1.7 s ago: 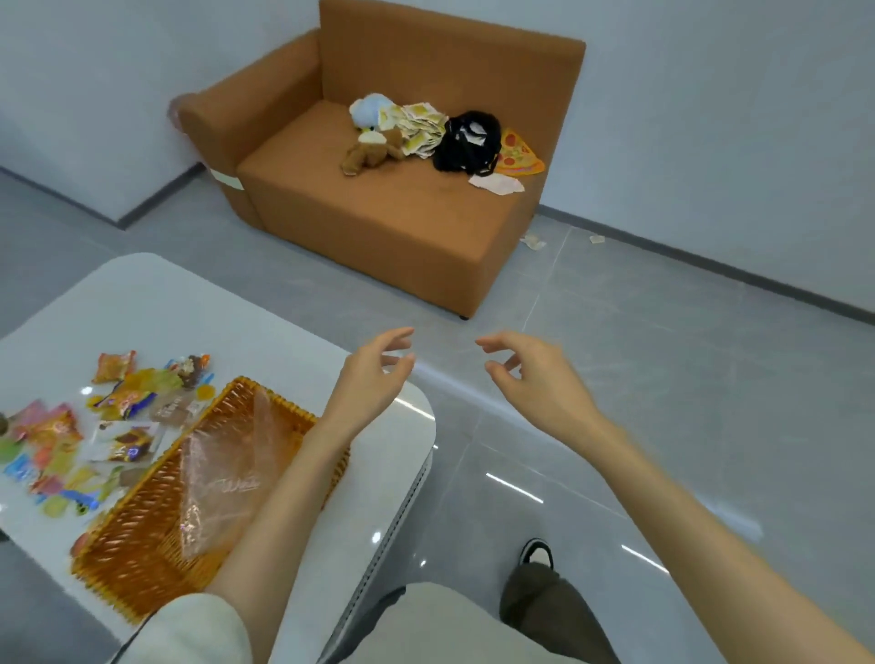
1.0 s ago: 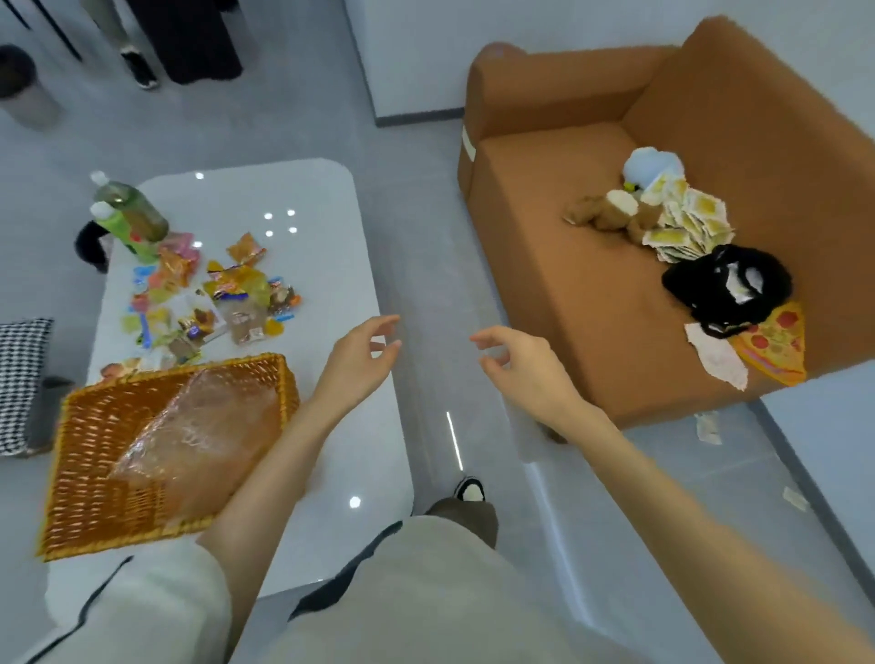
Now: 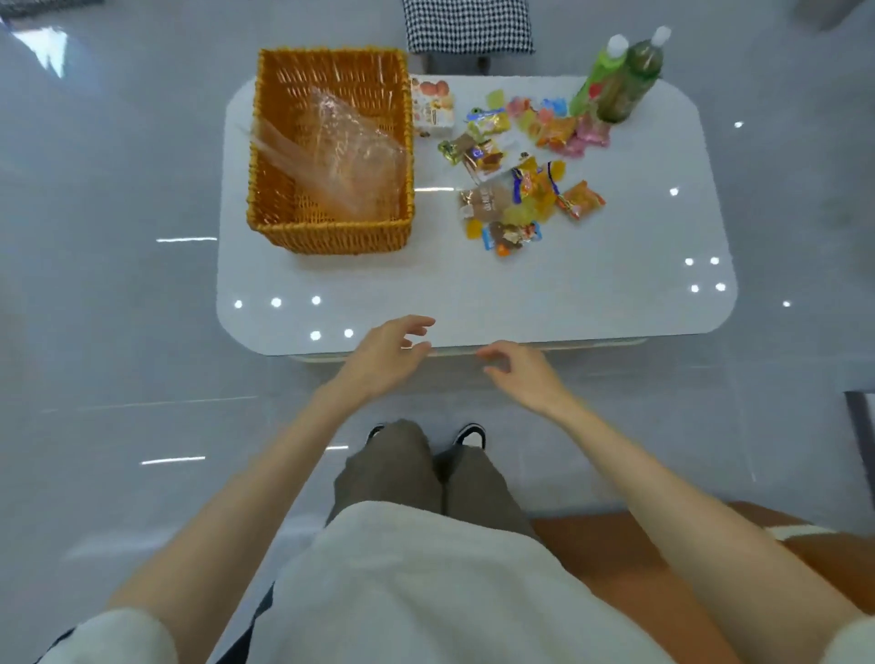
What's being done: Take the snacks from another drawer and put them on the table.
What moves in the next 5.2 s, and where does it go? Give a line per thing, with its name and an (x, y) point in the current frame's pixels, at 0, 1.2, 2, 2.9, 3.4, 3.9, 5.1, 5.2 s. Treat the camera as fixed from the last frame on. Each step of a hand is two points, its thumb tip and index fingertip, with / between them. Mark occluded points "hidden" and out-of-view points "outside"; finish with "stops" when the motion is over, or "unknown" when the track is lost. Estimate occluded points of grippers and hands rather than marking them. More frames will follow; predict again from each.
white table drawer: (472, 352) (472, 352) (488, 360) (489, 409) stops
green snack packet: hidden hidden hidden (422, 409) (420, 401) (441, 350) (434, 304) (434, 304)
red and green snack packets: hidden hidden hidden (453, 391) (460, 389) (491, 346) (486, 351) (486, 351)
red snack packet and orange wrapped cake: hidden hidden hidden (476, 443) (476, 443) (476, 443) (463, 407) (463, 406)
green snack packet and orange wrapped cake: hidden hidden hidden (500, 433) (500, 433) (500, 433) (496, 400) (497, 402)
left hand: (427, 341)/(433, 318) (434, 370)/(433, 341) (448, 378)/(434, 348) (436, 395)/(429, 369) (419, 404)/(417, 376) (440, 353)/(434, 346) (454, 405)/(461, 365) (452, 408)/(462, 366)
right hand: (489, 367)/(479, 355) (487, 385)/(479, 372) (484, 394)/(475, 372) (469, 405)/(448, 385) (469, 384)/(463, 378) (509, 331)/(504, 342) (492, 382)/(489, 358) (491, 388)/(486, 362)

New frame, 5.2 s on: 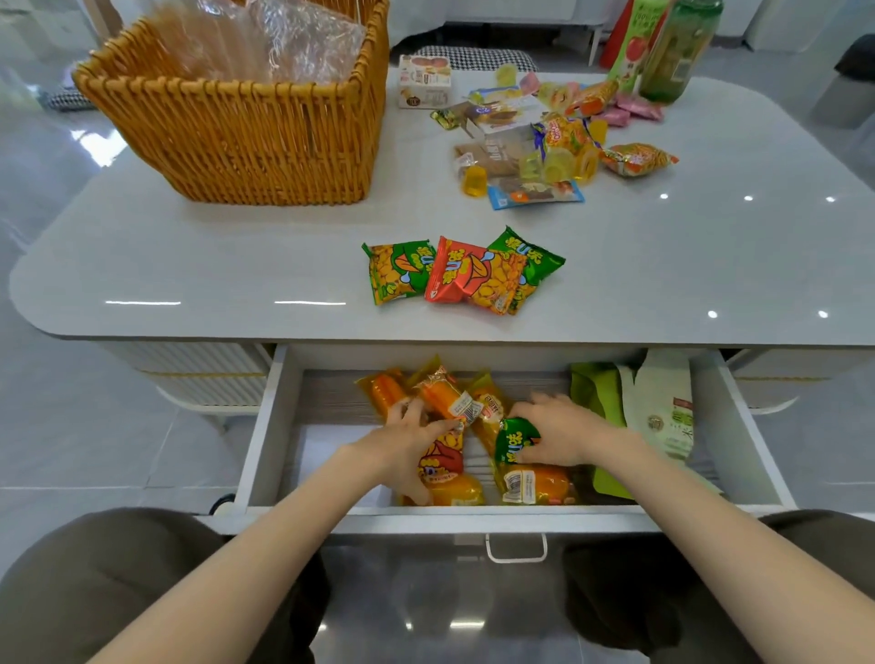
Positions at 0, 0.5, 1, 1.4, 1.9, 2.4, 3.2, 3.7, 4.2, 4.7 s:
red and green snack packets: (489, 272) (489, 272) (489, 272) (489, 272) (489, 272) (437, 264) (455, 178) stops
red snack packet and orange wrapped cake: (443, 465) (449, 469) (440, 470) (463, 404) (400, 265) (396, 260) (401, 162) (412, 165) stops
green snack packet and orange wrapped cake: (525, 459) (519, 473) (516, 431) (560, 283) (518, 245) (491, 245) (499, 176) (499, 184) stops
orange wrapped cake: (384, 392) (384, 392) (384, 392) (384, 392) (384, 392) (384, 392) (384, 392) (384, 392) (401, 396) (394, 422)
pair of orange wrapped cakes: (465, 400) (465, 400) (465, 400) (465, 400) (465, 400) (465, 400) (465, 400) (465, 400) (450, 395) (446, 408)
left hand: (430, 498)/(455, 413) (451, 494)/(447, 417) (443, 481)/(433, 449) (462, 405)/(461, 394) (417, 266)/(400, 263) (385, 270)/(378, 281) (373, 267)/(364, 228) (427, 321)/(441, 305) (416, 433)/(409, 366) (406, 446)/(386, 391)
right hand: (512, 457)/(502, 409) (517, 494)/(493, 449) (502, 447)/(485, 394) (538, 297)/(549, 241) (460, 296)/(471, 229) (410, 301)/(409, 244) (422, 185)/(431, 140) (477, 310)/(472, 292) (450, 424)/(452, 372) (449, 439)/(455, 385)

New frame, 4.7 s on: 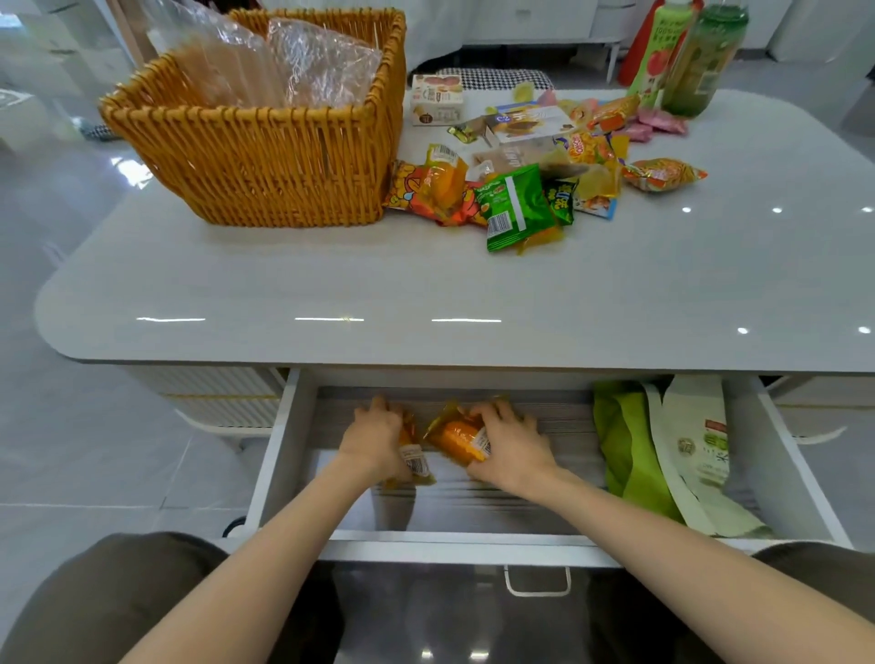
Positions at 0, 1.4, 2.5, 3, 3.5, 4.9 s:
orange wrapped cake: (409, 449) (476, 252) (441, 222) stops
pair of orange wrapped cakes: (462, 435) (580, 260) (563, 209) stops
green and cream paper pouches: (663, 445) (663, 445) (659, 446) (591, 462) (545, 458) (565, 271)
left hand: (421, 474)/(401, 416) (482, 278)/(468, 234) (477, 399)/(482, 341) (491, 411)/(490, 348) (531, 460)/(532, 357) (470, 375)/(467, 310)
right hand: (465, 468)/(472, 410) (555, 296)/(548, 251) (615, 456)/(656, 413) (613, 456)/(581, 439) (583, 452)/(541, 403) (583, 341)/(552, 269)

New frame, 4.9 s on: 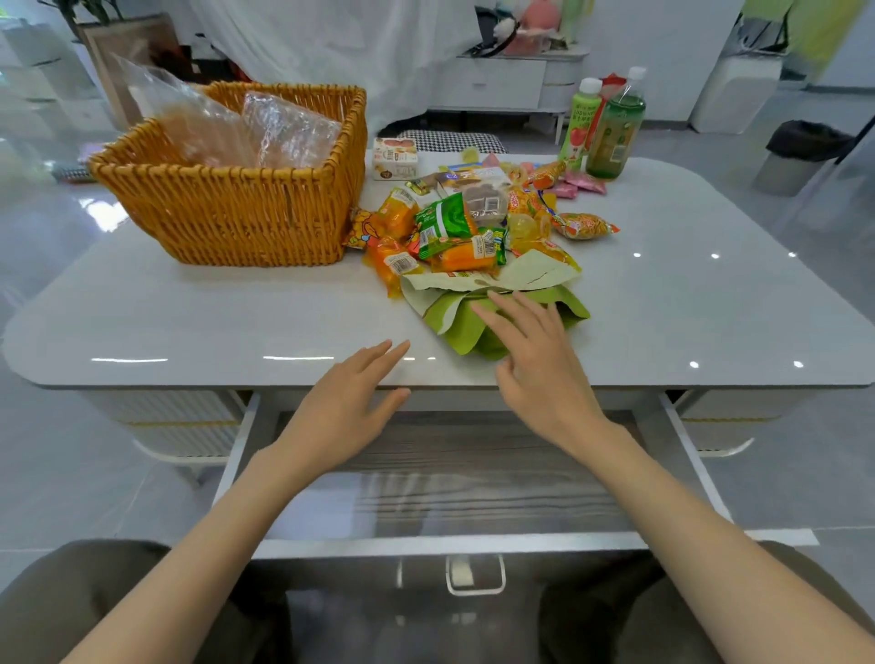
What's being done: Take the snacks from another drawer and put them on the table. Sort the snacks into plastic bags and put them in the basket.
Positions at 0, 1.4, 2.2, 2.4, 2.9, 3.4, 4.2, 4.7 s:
left hand: (410, 387)/(409, 333) (353, 401)/(373, 365) (349, 366)/(339, 313) (345, 321)/(339, 278) (173, 139)/(191, 125) outside outside outside
right hand: (504, 357)/(476, 298) (495, 402)/(480, 368) (437, 377)/(426, 334) (403, 323)/(394, 287) (265, 154)/(252, 130) outside outside outside

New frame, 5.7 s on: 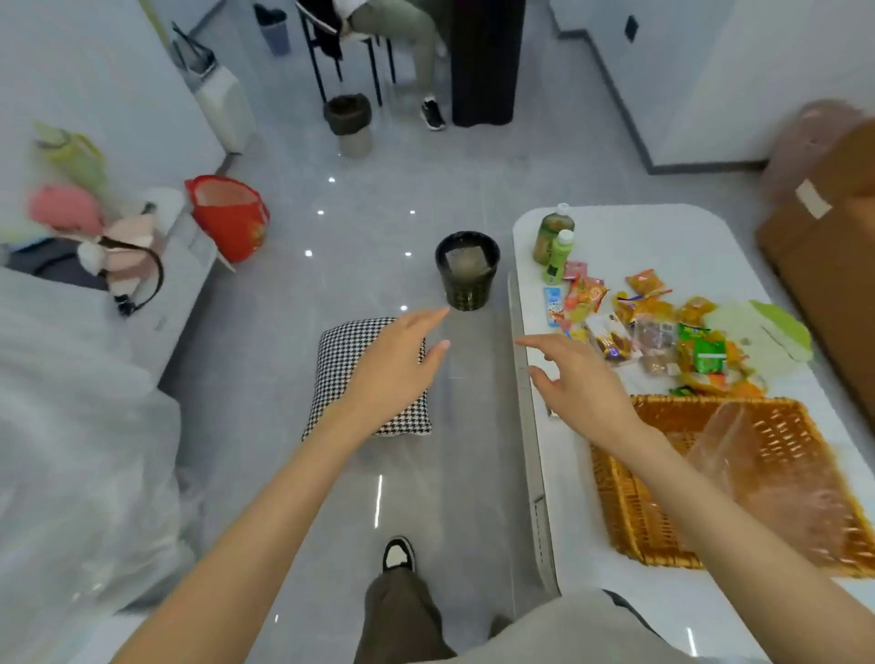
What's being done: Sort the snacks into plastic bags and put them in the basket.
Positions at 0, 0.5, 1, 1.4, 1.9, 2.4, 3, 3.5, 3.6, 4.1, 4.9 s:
wicker basket: (731, 482) (731, 482) (731, 482) (731, 482) (731, 482) (731, 482) (731, 482) (731, 482) (700, 510) (676, 523) (666, 523)
left hand: (447, 336)/(446, 300) (549, 247)/(566, 227) (622, 211)/(640, 203) (652, 221)/(673, 219) (607, 294)/(627, 291) (587, 306)/(607, 300) (538, 294)/(559, 286) (568, 334)/(591, 329) (573, 339)/(597, 334) (567, 347)/(590, 346) (546, 331)/(574, 315)
right hand: (532, 366)/(517, 338) (596, 297)/(596, 273) (649, 252)/(656, 238) (652, 258)/(665, 251) (607, 319)/(621, 311) (594, 328)/(606, 317) (544, 342)/(560, 333) (589, 392)/(609, 391) (594, 395)/(614, 390) (578, 407)/(600, 398) (554, 379)/(580, 370)

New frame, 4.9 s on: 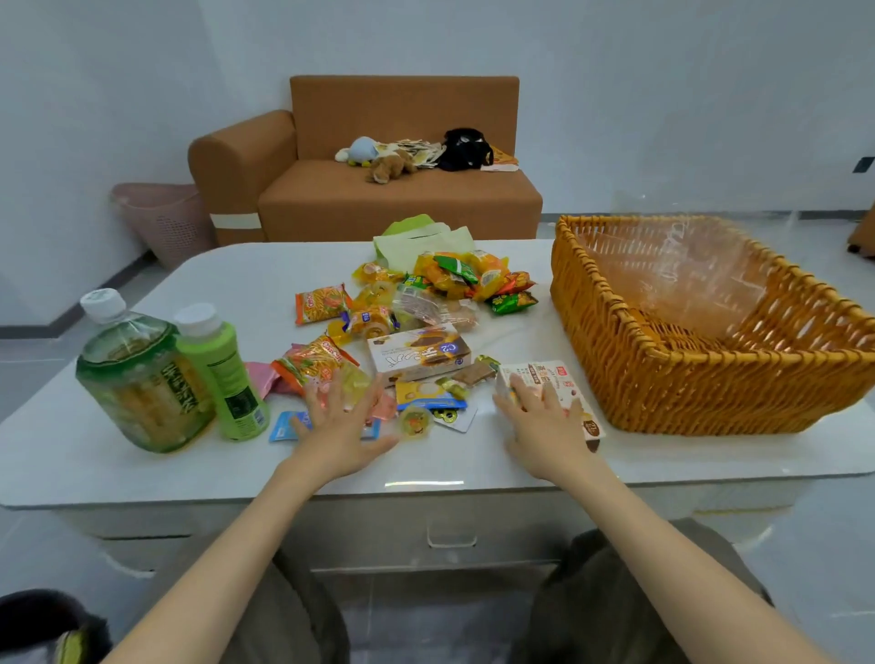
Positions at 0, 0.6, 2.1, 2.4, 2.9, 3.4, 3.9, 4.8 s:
white biscuit box: (550, 404) (561, 368) (566, 376) stops
clear plastic bag: (684, 270) (684, 270) (684, 270) (676, 255) (637, 175) (448, 160) (422, 372) (399, 382)
blue snack sachet: (321, 427) (343, 399) (367, 405) stops
left hand: (399, 433)/(382, 371) (426, 398)/(408, 351) (631, 309)/(612, 280) (644, 307)/(617, 278) (607, 278)/(586, 240) (442, 239)/(400, 245) (331, 392)/(340, 385) (314, 394)/(324, 386)
right hand: (508, 434)/(495, 386) (504, 352)/(494, 330) (671, 275)/(665, 252) (678, 301)/(667, 286) (723, 182)/(705, 185) (556, 176)/(538, 184) (466, 329)/(471, 323) (471, 396)/(482, 383)

